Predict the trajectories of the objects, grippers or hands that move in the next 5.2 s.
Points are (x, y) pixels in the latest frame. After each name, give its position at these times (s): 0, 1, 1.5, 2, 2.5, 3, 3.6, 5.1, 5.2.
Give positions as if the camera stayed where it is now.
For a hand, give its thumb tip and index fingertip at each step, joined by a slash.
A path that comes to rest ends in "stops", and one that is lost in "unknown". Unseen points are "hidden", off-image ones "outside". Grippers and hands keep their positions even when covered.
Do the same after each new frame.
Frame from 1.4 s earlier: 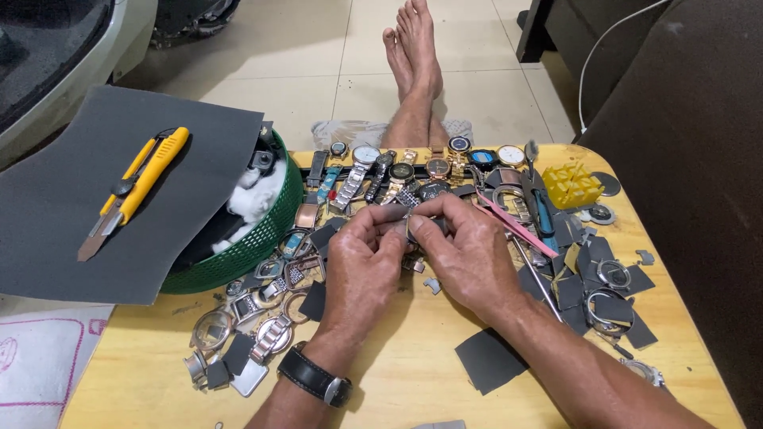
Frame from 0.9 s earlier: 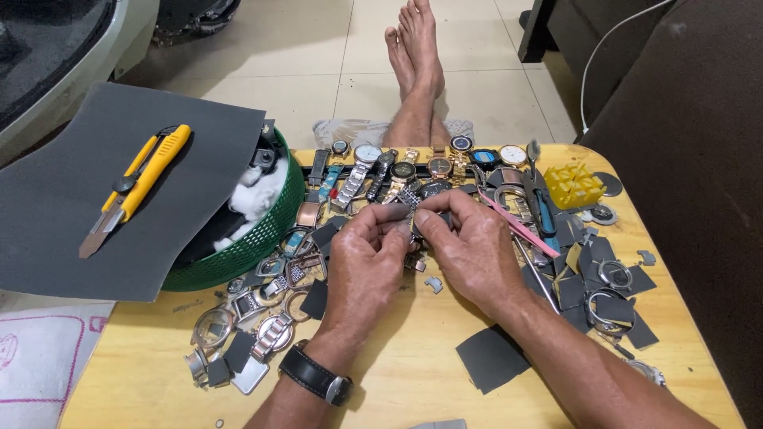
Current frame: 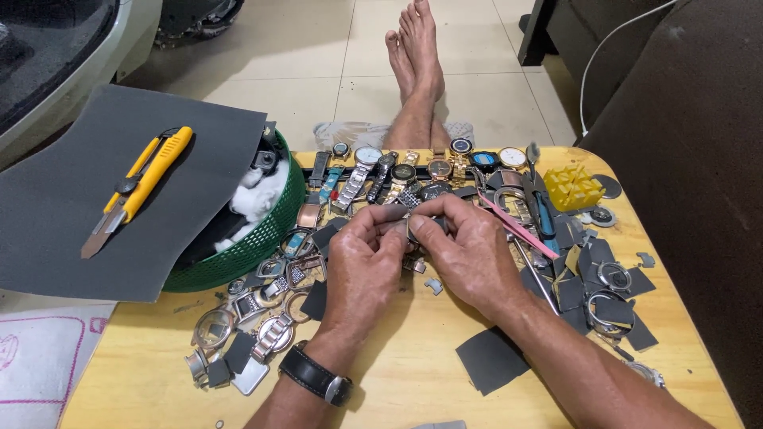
left hand: (402, 233)/(407, 214) (400, 234)/(403, 207) (397, 233)/(398, 209) (398, 233)/(399, 209) (392, 231)/(391, 207) (397, 233)/(395, 205) (405, 236)/(401, 206) stops

